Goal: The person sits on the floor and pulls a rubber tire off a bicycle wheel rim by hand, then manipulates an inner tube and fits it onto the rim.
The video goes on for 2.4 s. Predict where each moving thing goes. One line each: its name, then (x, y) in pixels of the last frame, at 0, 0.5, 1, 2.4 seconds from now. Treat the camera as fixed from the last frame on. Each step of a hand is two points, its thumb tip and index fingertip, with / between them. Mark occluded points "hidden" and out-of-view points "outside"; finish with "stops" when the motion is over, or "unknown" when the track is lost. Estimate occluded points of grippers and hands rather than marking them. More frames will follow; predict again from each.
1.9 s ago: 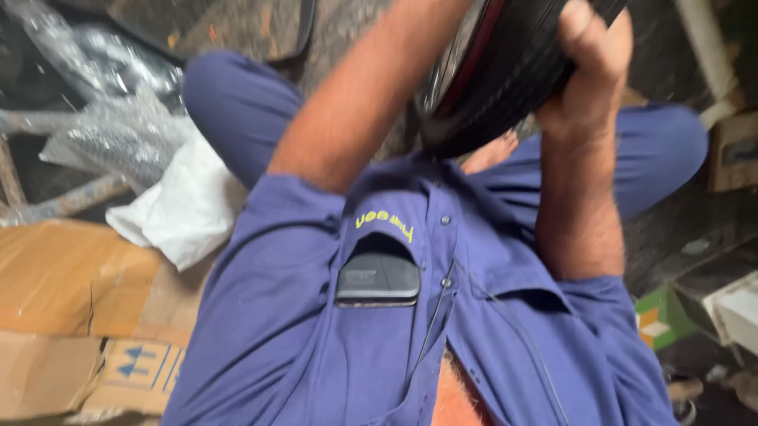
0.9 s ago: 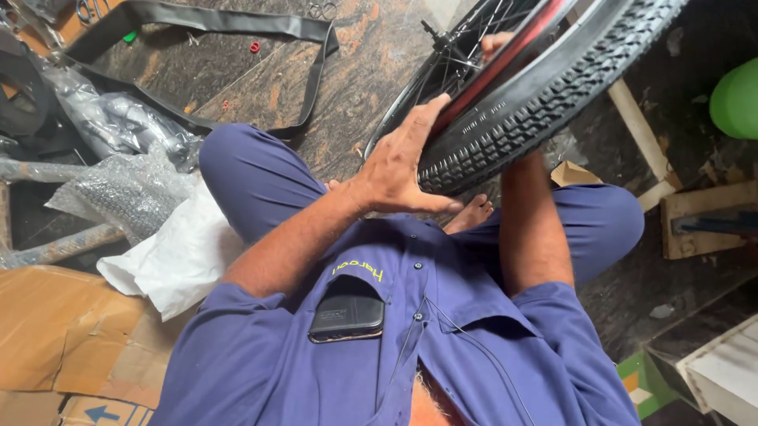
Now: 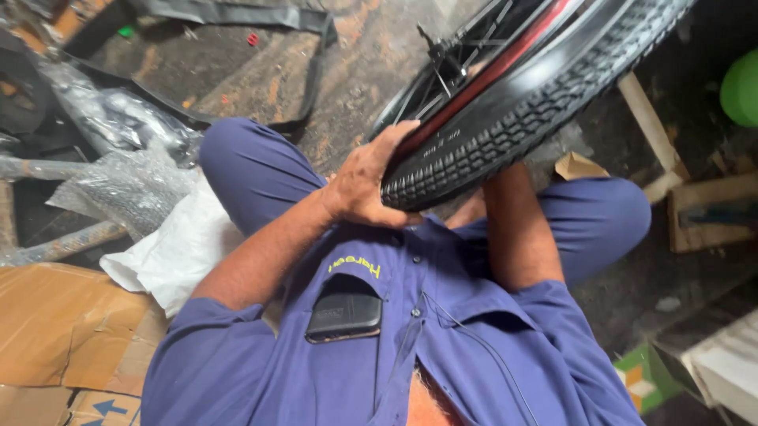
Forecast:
spoked bicycle wheel with black tire: (521, 89) (518, 87) (501, 75) (493, 97)
left hand: (413, 215)/(415, 118) (402, 216)/(393, 126) (451, 145)/(456, 51) (431, 131)/(429, 116)
right hand: (506, 72)/(491, 61) (508, 88)/(494, 78) (464, 117)/(453, 94) (460, 107)/(461, 102)

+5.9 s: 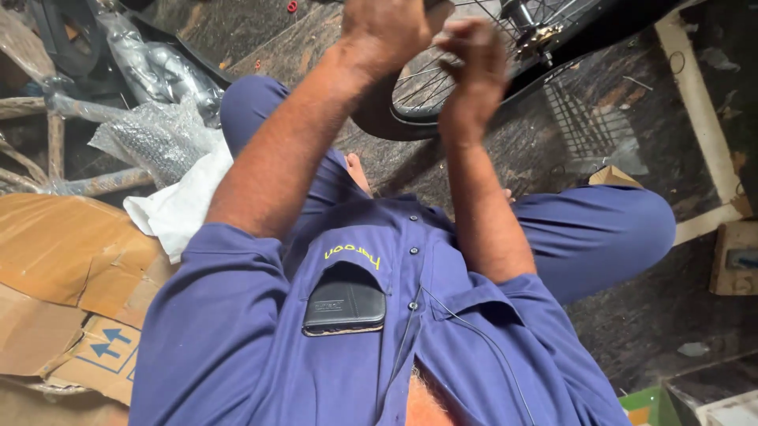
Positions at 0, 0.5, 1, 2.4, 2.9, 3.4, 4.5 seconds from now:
spoked bicycle wheel with black tire: (521, 35) (502, 35) (500, 37) (500, 43) (458, 62) (429, 75) (467, 50)
right hand: (481, 29)/(466, 14) (393, 58)/(392, 47) (417, 34)/(401, 21) (406, 52)/(390, 43) (429, 48)/(438, 26) (376, 114)/(377, 98) (400, 131)/(411, 116)

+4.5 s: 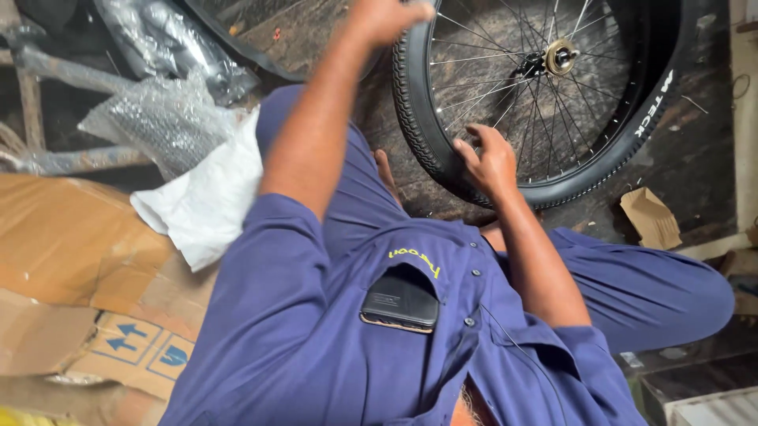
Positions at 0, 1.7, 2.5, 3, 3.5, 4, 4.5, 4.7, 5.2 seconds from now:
spoked bicycle wheel with black tire: (545, 65) (642, 183) stops
black rubber inner tube: (255, 57) outside (627, 177) (627, 176) (649, 185) (646, 186) (642, 189) (643, 190) (618, 185)
left hand: (425, 16)/outside (673, 157)/(708, 148) (569, 168)/(580, 173) (570, 176)/(578, 165) (586, 197)/(597, 183) (594, 203)/(591, 195) (587, 214)/(595, 194) (590, 218)/(596, 197) (568, 204)/(583, 183)
right hand: (455, 145)/(468, 129) (627, 206)/(641, 188) (568, 196)/(570, 192) (572, 196)/(578, 196) (594, 203)/(598, 206) (593, 201)/(602, 201) (605, 208)/(613, 207) (606, 208)/(613, 208) (592, 205)/(602, 196)

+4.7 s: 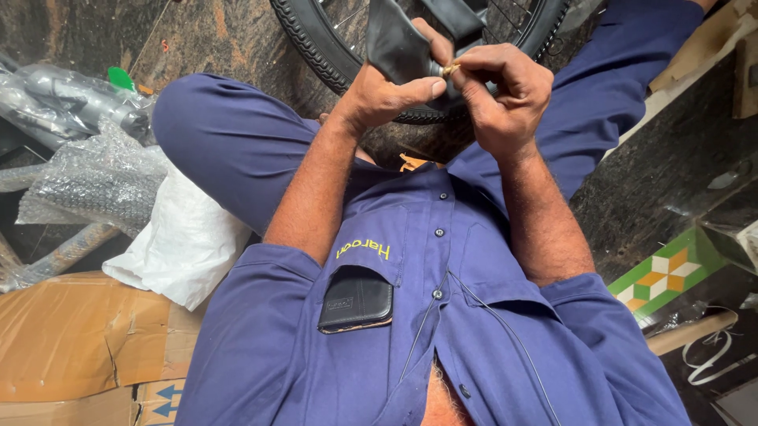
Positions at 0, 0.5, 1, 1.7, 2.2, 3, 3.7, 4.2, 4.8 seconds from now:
black rubber inner tube: (409, 41) (410, 45) (411, 51) (408, 58) stops
left hand: (444, 89)/(443, 61) (441, 79)/(443, 47) (436, 91)/(439, 63) (435, 98)/(434, 77) (434, 99)/(435, 74) (432, 100)/(428, 82) (429, 104)/(425, 85) (430, 105)/(429, 85) (431, 86)/(429, 59)
right hand: (459, 67)/(461, 64) (465, 67)/(470, 50) (454, 88)/(460, 77) (449, 77)/(446, 88) (456, 95)/(454, 77) (446, 82)/(442, 85) (450, 93)/(449, 78) (446, 94)/(448, 87) (514, 59)/(514, 56)

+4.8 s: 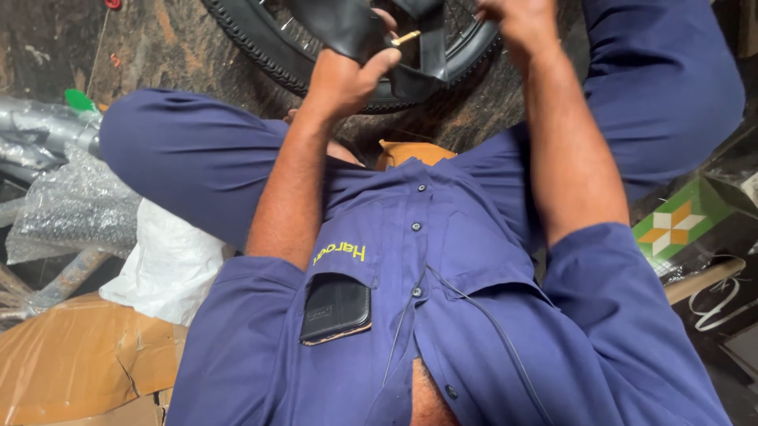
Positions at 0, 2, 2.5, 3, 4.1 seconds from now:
black rubber inner tube: (361, 26) (374, 28) (406, 59) (393, 63) (399, 60)
right hand: (488, 5)/(488, 2) (496, 22)/(479, 7) (473, 59)/(462, 37) (471, 62)/(465, 48) (469, 42)/(469, 34)

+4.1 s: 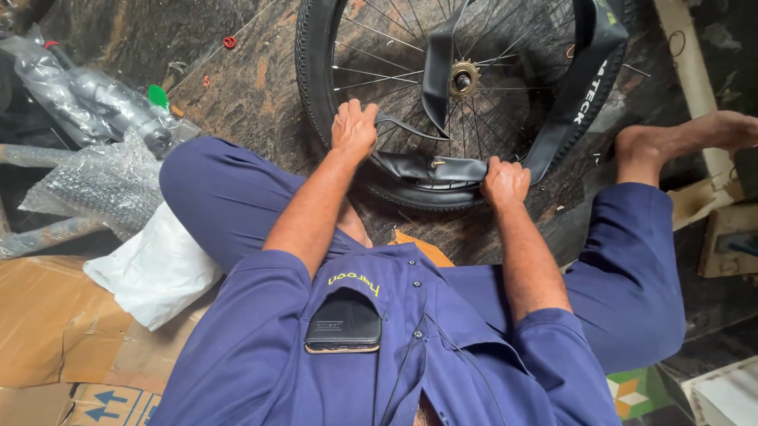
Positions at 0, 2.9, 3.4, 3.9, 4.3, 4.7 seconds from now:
spoked bicycle wheel with black tire: (462, 78) (462, 78) (462, 78) (462, 78) (462, 78) (413, 155)
black rubber inner tube: (438, 166) (425, 167) (416, 154) (428, 185) (423, 175) (370, 166)
right hand: (491, 176)/(493, 171) (494, 154)/(490, 155) (471, 175)/(472, 174) (478, 185)/(487, 189) (456, 181)/(454, 172) (452, 196)/(437, 190)

